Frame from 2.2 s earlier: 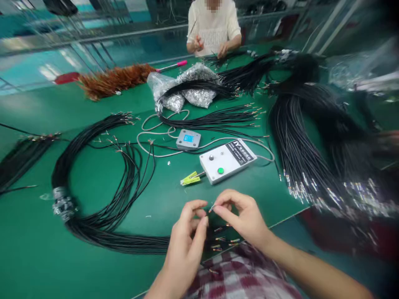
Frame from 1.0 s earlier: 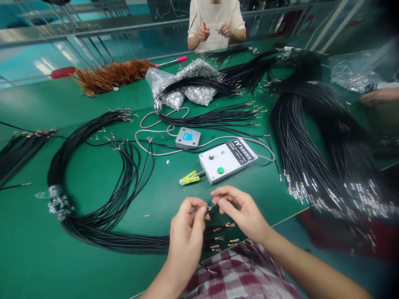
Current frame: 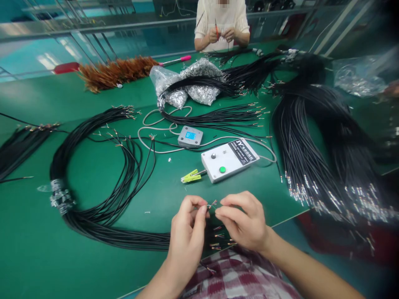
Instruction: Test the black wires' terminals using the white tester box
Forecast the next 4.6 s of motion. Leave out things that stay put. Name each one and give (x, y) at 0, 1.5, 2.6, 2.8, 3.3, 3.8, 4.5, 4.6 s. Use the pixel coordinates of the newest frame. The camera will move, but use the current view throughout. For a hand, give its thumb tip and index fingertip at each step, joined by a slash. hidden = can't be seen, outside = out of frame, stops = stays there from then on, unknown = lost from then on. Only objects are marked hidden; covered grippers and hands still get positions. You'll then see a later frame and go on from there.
black cable with stripped end: (208, 208) (221, 223) (203, 207) (202, 207) (201, 207) (202, 214) (196, 204) (195, 204)
left hand: (205, 207)/(206, 209) (215, 224)/(225, 228) (204, 207)/(204, 212) (204, 208)/(203, 212) (202, 208)/(200, 210) (209, 214)/(205, 199) (196, 201)/(193, 204) (195, 201)/(192, 203)
right hand: (221, 212)/(218, 215) (229, 224)/(230, 225) (206, 205)/(204, 201) (207, 206)/(206, 209) (205, 206)/(202, 203) (205, 207)/(204, 212) (220, 195)/(215, 198) (218, 198)/(213, 195)

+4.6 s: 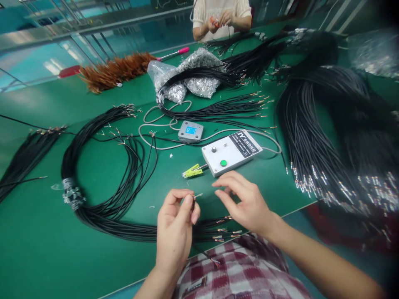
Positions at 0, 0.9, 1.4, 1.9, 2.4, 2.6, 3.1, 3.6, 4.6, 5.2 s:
black cable with stripped end: (195, 198) (200, 200) (201, 203) (204, 203) (210, 206) (217, 202) (206, 199) (187, 201) (172, 215) (173, 215)
left hand: (194, 195)/(192, 197) (204, 202)/(205, 211) (204, 205)/(205, 213) (204, 208)/(208, 214) (216, 209)/(219, 196) (220, 201)/(221, 200) (200, 198)/(202, 203) (183, 199)/(184, 207) (180, 176)/(180, 181) (181, 176)/(179, 182)
right hand: (218, 192)/(213, 189) (203, 198)/(201, 191) (199, 202)/(207, 199) (204, 202)/(203, 197) (212, 202)/(215, 204) (214, 200)/(217, 205) (213, 194)/(212, 200) (193, 197)/(198, 199) (197, 168)/(198, 172) (195, 172)/(195, 170)

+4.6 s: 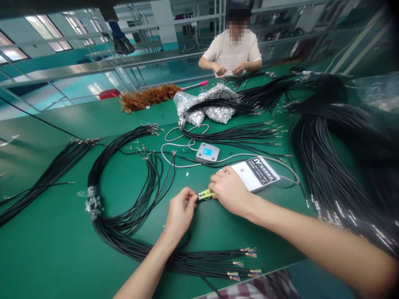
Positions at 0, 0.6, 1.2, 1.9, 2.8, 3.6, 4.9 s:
black cable with stripped end: (188, 237) (188, 238) (188, 235) (202, 218) (188, 238) (189, 236) (117, 188)
left hand: (198, 196)/(197, 201) (198, 195)/(196, 201) (195, 196)/(191, 201) (204, 212)/(201, 218) (198, 196)/(195, 201) (200, 196)/(196, 201) (106, 182)/(112, 183)
right hand: (214, 189)/(215, 193) (212, 193)/(212, 190) (250, 199)/(242, 194) (208, 212)/(208, 215) (213, 191)/(214, 193) (254, 197)/(250, 198) (241, 249)/(236, 251)

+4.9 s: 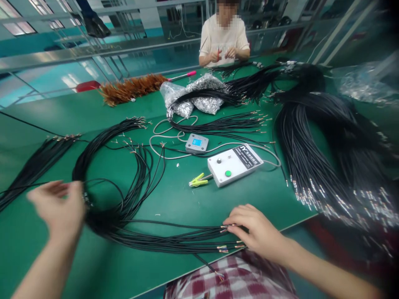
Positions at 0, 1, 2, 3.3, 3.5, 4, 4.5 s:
black cable with stripped end: (181, 225) (208, 210) (202, 208) (199, 205) (188, 199) (186, 189) (188, 187)
left hand: (90, 176)/(97, 176) (208, 214)/(207, 217) (206, 209)/(201, 215) (199, 200)/(197, 205) (189, 196)/(189, 201) (185, 185)/(183, 189) (188, 184)/(187, 188)
right hand: (229, 226)/(224, 229) (214, 204)/(211, 208) (210, 201)/(207, 202) (202, 205)/(202, 203) (204, 191)/(205, 194) (202, 178)/(205, 181) (202, 178)/(204, 180)

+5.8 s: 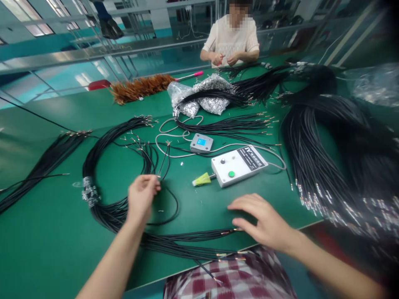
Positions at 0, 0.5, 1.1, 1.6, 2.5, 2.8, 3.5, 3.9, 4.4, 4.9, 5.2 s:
black cable with stripped end: (176, 208) (55, 176) hidden hidden hidden hidden hidden hidden hidden hidden hidden
black cable with stripped end: hidden (194, 226) (218, 209) (215, 207) (211, 207) (210, 207) (209, 208) stops
left hand: (158, 176)/(156, 178) (109, 170)/(110, 169) (217, 213)/(214, 220) (214, 211)/(213, 219) (211, 208)/(213, 217) (211, 207)/(212, 217) (211, 208)/(212, 216) (210, 208)/(211, 217) (211, 209)/(210, 221) (206, 210)/(208, 219) (206, 210)/(208, 219)
right hand: (234, 217)/(230, 208) (233, 222)/(231, 224) (225, 204)/(224, 202) (221, 203)/(221, 205) (216, 202)/(217, 206) (215, 202)/(215, 206) (213, 204)/(213, 204) (212, 206)/(212, 204) (211, 202)/(210, 205) stops

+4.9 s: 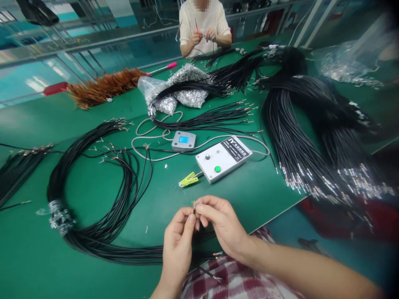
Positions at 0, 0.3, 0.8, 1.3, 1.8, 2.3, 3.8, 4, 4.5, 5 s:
black cable with stripped end: (194, 213) (194, 212) (195, 212) (199, 211) (192, 216) (193, 211) (198, 210) (193, 207) (194, 211) (186, 205)
left hand: (195, 213)/(199, 222) (195, 213)/(199, 221) (195, 213)/(199, 220) (197, 214)/(199, 222) (195, 220)/(194, 207) (192, 207)/(191, 210) (199, 211)/(198, 207) (191, 205)/(189, 206) (195, 202)/(194, 206) (184, 202)/(185, 206)
right hand: (195, 206)/(195, 209) (195, 208)/(195, 209) (197, 206)/(197, 209) (204, 204)/(204, 204) (199, 213)/(198, 218) (196, 210)/(195, 213) (195, 204)/(198, 213) (196, 204)/(198, 210) (195, 212)/(197, 213) (190, 209)/(191, 205)

